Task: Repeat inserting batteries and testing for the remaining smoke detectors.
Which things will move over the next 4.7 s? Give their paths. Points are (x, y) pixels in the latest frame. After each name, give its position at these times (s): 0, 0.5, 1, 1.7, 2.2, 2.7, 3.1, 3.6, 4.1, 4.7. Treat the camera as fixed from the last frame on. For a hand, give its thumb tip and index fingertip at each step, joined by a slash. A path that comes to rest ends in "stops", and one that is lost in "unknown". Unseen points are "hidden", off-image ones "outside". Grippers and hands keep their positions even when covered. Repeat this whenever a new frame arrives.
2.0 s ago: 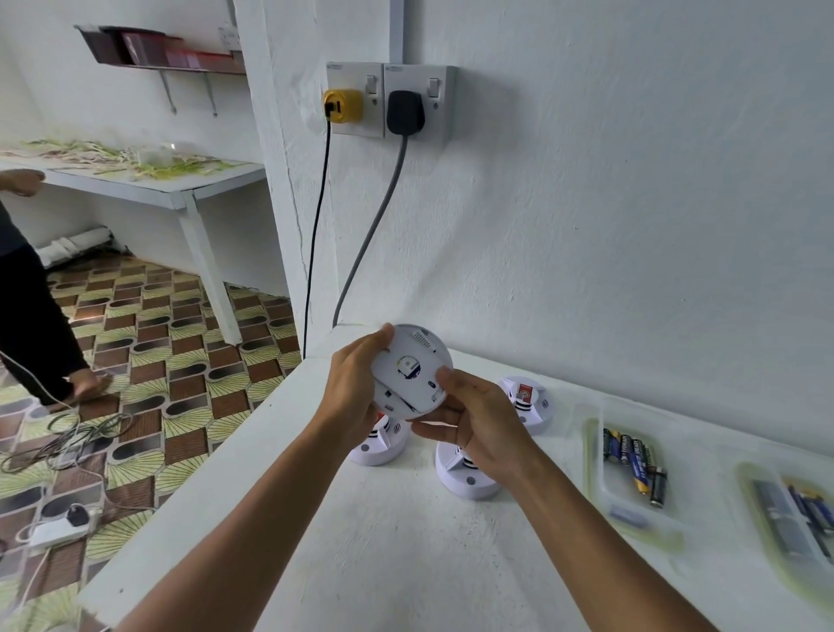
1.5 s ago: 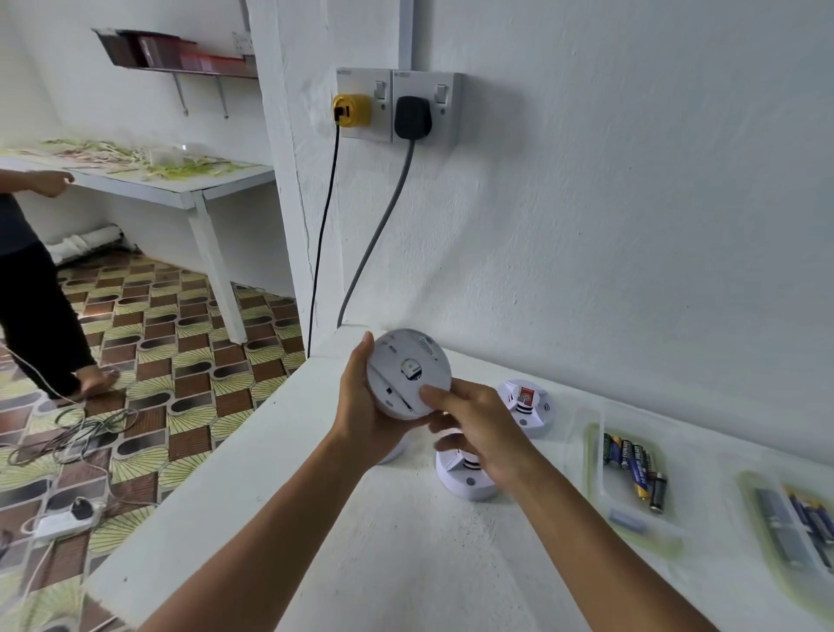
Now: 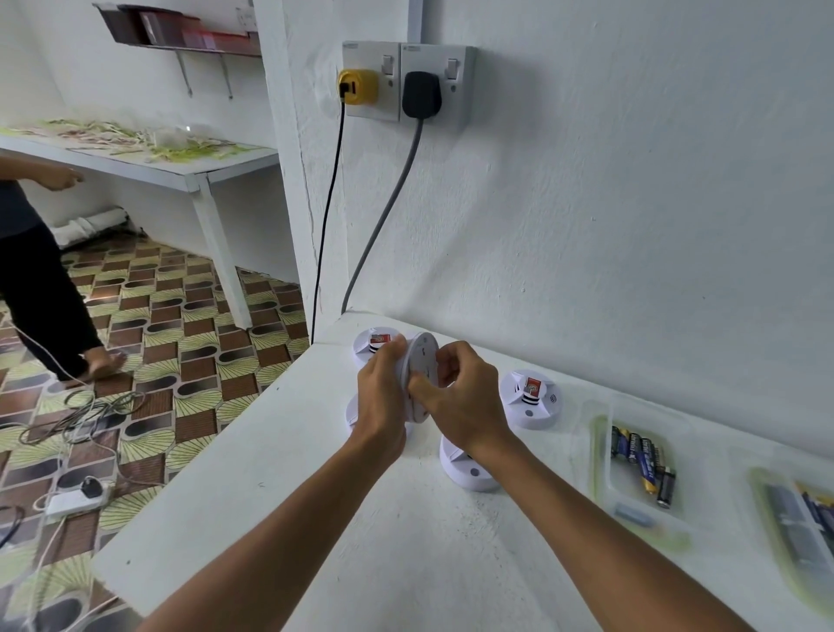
white round smoke detector: (416, 377) (413, 376) (419, 393) (500, 569) (505, 581) stops
left hand: (398, 337)/(423, 342) (393, 336)/(439, 348) (414, 349)/(437, 366) (455, 530)/(432, 484) (460, 567)/(461, 541) stops
right hand: (409, 376)/(427, 360) (436, 345)/(436, 373) (446, 370)/(430, 389) (531, 584)/(488, 510) outside/(503, 531) outside/(498, 527) outside/(500, 526) (535, 618)/(498, 522) (523, 630)/(499, 522) outside/(498, 523)

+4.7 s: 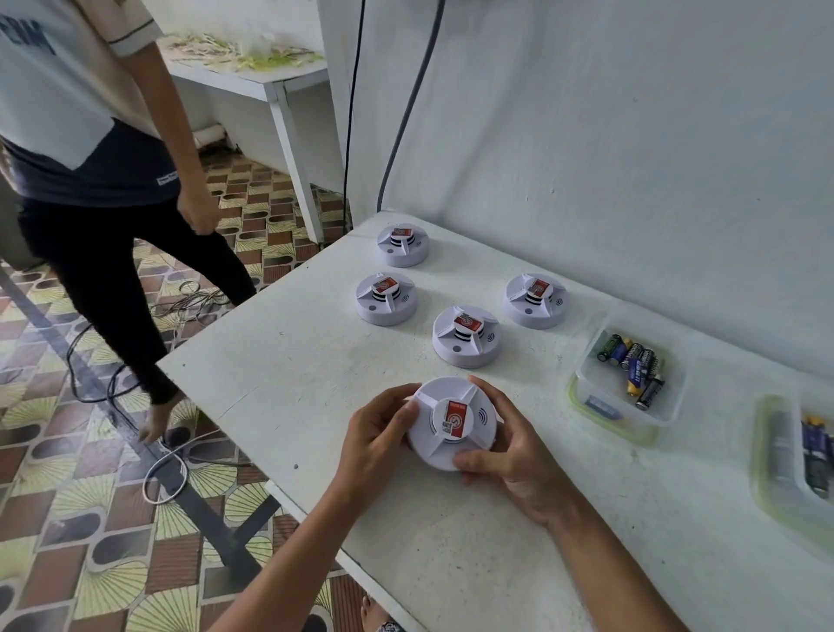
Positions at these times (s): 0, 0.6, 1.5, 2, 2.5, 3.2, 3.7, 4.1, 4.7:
right hand: (452, 462)/(460, 384) (448, 460)/(459, 383) (449, 453)/(459, 382) (503, 391)/(461, 379) (497, 394)/(458, 380) (478, 403)/(456, 381) stops

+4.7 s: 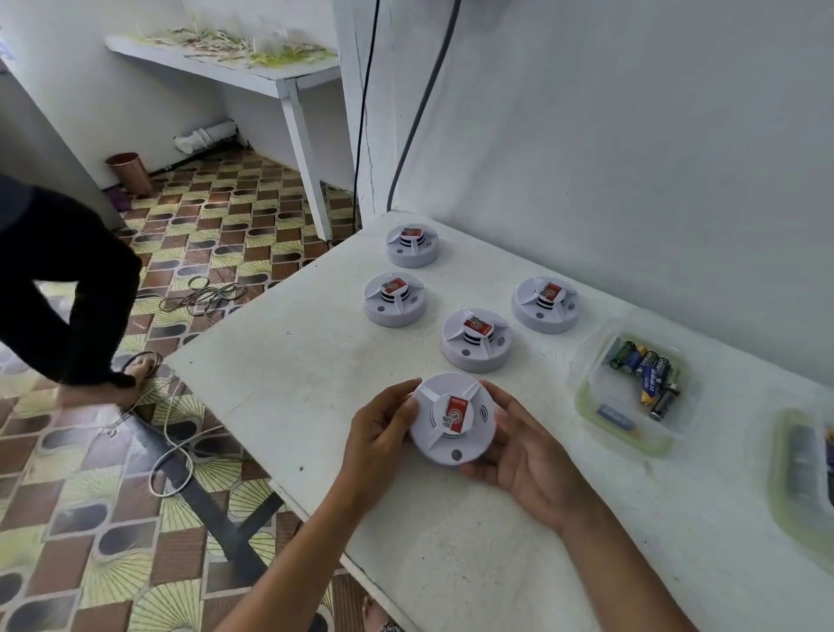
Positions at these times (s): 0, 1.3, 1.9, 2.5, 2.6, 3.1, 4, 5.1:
white round smoke detector: (452, 418) (454, 274) (465, 270) stops
white round smoke detector: (547, 304) (547, 304) (547, 304) (565, 311) (570, 300) (519, 255) (453, 246) outside
white mounting plate: hidden hidden hidden hidden hidden (531, 257) (526, 306) (573, 314)
red AA battery: hidden hidden hidden hidden hidden hidden (454, 262) outside
red AA battery: hidden hidden hidden hidden hidden hidden (456, 251) outside
left hand: (412, 399)/(424, 383) (436, 262)/(450, 251) (423, 260)/(433, 236) (569, 335)/(593, 300) (586, 318)/(603, 281) (527, 223)/(558, 225) (453, 212)/(475, 227) outside
right hand: (491, 416)/(466, 387) (408, 296)/(461, 249) (446, 289)/(474, 248) (596, 291)/(619, 259) (615, 293)/(629, 265) (504, 278)/(543, 250) (533, 291)/(537, 289) outside

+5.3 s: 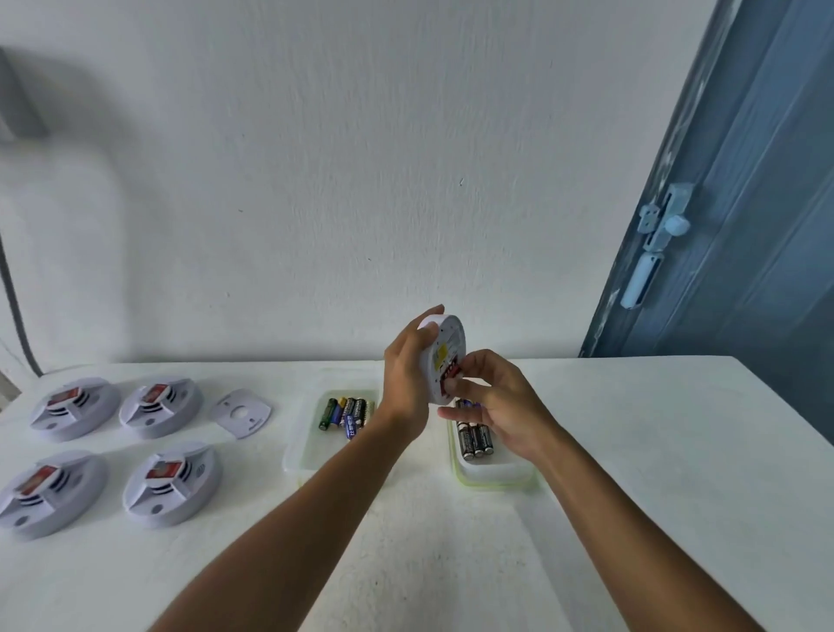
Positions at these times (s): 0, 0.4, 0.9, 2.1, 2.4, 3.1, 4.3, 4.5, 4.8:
white round smoke detector: (442, 358) (449, 361) (425, 373) (422, 376) (411, 374) (397, 390) (264, 383) stops
red AA battery: (450, 377) (461, 374) (495, 427) hidden hidden (502, 447) stops
red AA battery: (452, 367) hidden hidden hidden hidden (517, 455) (484, 448) stops
blue and yellow AA battery: hidden hidden hidden hidden hidden hidden (337, 387) (298, 384) (285, 388)
left hand: (441, 330)/(454, 313) (459, 339)/(460, 314) (429, 347)/(430, 325) (413, 345)/(430, 350) (397, 339)/(425, 354) (380, 355)/(402, 363) (240, 351)/(274, 349) (241, 351)/(281, 349) (248, 351)/(289, 351)
right hand: (444, 384)/(458, 379) (460, 371)/(468, 369) (491, 405)/(487, 400) (439, 390)/(428, 385) (437, 390)/(425, 379) (500, 411)/(492, 406) (336, 384)/(335, 357) (302, 379)/(297, 381) (277, 371)/(296, 380)

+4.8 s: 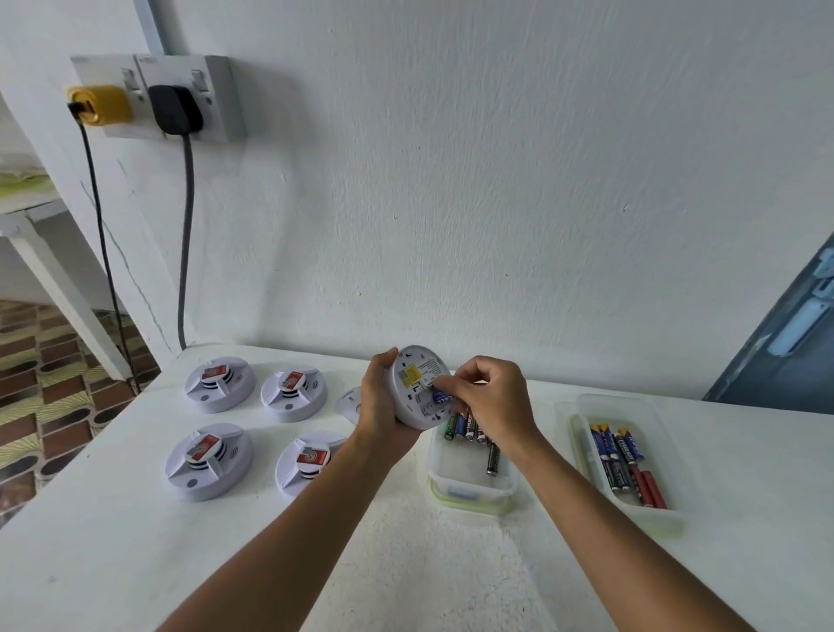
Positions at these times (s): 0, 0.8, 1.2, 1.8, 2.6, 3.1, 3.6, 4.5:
white round smoke detector: (420, 387) (414, 381) (405, 385) (402, 391) (406, 385) (414, 384) (394, 381) (272, 387)
white mounting plate: (349, 404) (349, 404) (349, 404) (349, 404) (349, 404) (349, 404) (351, 395) (353, 379)
blue and yellow AA battery: (440, 396) (427, 400) (418, 403) (416, 408) (418, 407) (424, 407) (406, 403) (286, 403)
blue and yellow AA battery: hidden hidden (463, 421) (445, 389) (416, 390) (416, 395) (397, 392) (282, 391)
left hand: (401, 354)/(436, 359) (391, 352)/(420, 353) (384, 357)/(407, 356) (382, 360)/(406, 362) (387, 352)/(417, 358) (392, 350)/(434, 355) (366, 349)/(411, 354) (249, 357)/(278, 356)
right hand: (435, 378)/(451, 390) (426, 400)/(432, 390) (467, 427)/(454, 395) (428, 401)/(444, 378) (412, 393)/(428, 357) (415, 381)/(425, 355) (405, 373)/(408, 355) (325, 383)/(338, 363)

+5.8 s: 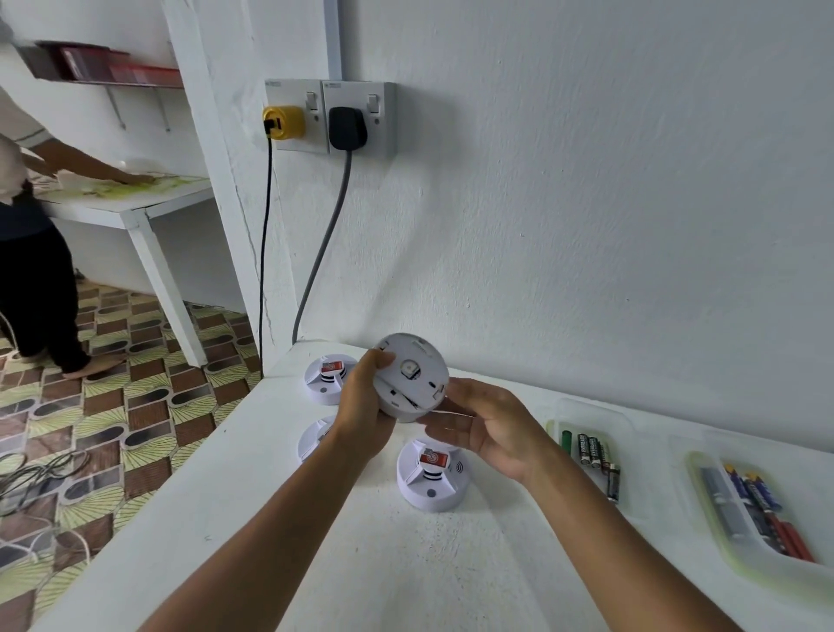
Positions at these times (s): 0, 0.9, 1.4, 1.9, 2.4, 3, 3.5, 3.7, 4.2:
white round smoke detector: (409, 377) (414, 395) (413, 399) (421, 400) (428, 510) (394, 558) stops
white mounting plate: (410, 373) (419, 395) (418, 399) (431, 401) hidden hidden hidden hidden hidden
left hand: (391, 360)/(409, 353) (388, 350)/(434, 367) (391, 356)/(429, 369) (424, 349)/(441, 354) (386, 500)/(393, 467) (356, 548)/(363, 519) (354, 550)/(359, 519) stops
right hand: (443, 387)/(429, 389) (404, 400)/(425, 363) (405, 393)/(422, 389) (435, 375)/(420, 393) (452, 540)/(426, 461) (398, 612)/(397, 512) (397, 609)/(396, 511) (399, 611)/(396, 510) (411, 577)/(392, 504)

